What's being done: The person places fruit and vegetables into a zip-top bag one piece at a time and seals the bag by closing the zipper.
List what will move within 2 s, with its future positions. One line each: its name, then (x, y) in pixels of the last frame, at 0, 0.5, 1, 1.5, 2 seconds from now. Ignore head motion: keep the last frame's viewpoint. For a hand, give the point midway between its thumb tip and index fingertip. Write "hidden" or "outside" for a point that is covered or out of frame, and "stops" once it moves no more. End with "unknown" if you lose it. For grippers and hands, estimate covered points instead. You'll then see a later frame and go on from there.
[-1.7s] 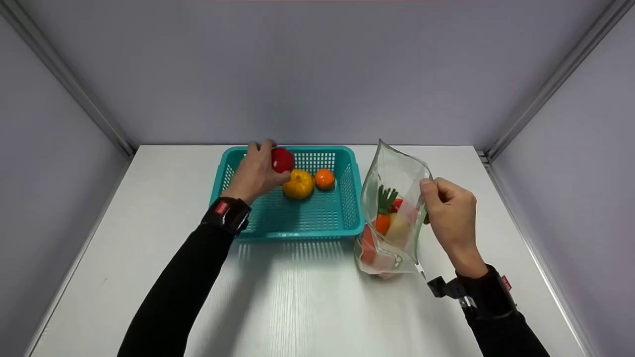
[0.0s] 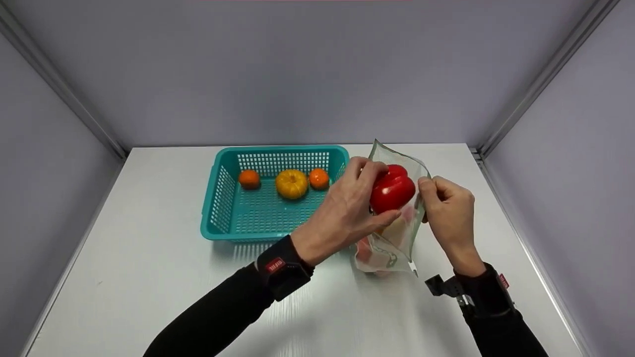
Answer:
red bell pepper: (392, 189) (392, 203) (380, 239) stops
left hand: (392, 192) (393, 207) (364, 186) (352, 210) (353, 192)
right hand: (422, 192) (423, 191) (423, 194) (425, 194) (445, 188)

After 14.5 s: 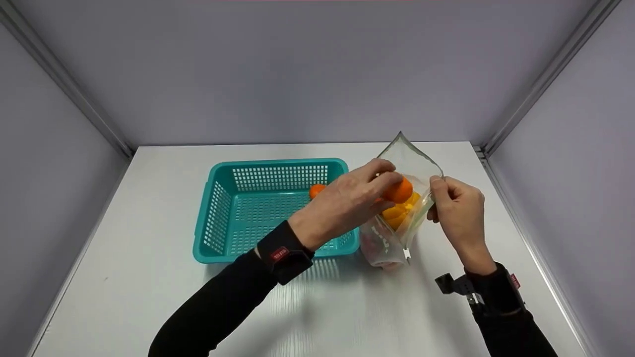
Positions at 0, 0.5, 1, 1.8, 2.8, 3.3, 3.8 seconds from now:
small orange: (397, 189) (368, 211) stops
small orange: (317, 191) (317, 191) hidden hidden hidden hidden (315, 178)
left hand: (395, 194) (391, 190) (347, 171) (332, 189) (322, 203) (321, 195) (320, 178)

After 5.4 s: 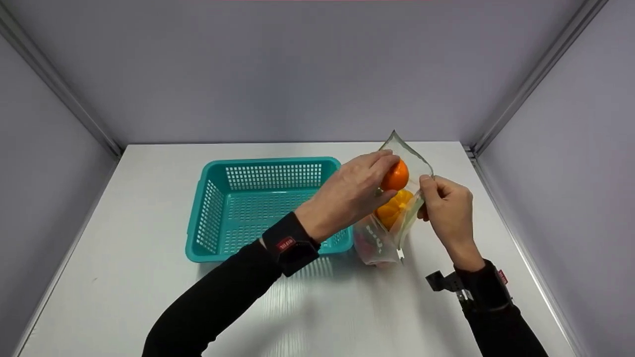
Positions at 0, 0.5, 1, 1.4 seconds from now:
small orange: (394, 175) (389, 216) stops
left hand: (395, 177) (384, 172) (358, 187) (365, 184)
right hand: (421, 191) (419, 191) (420, 190) (428, 170)

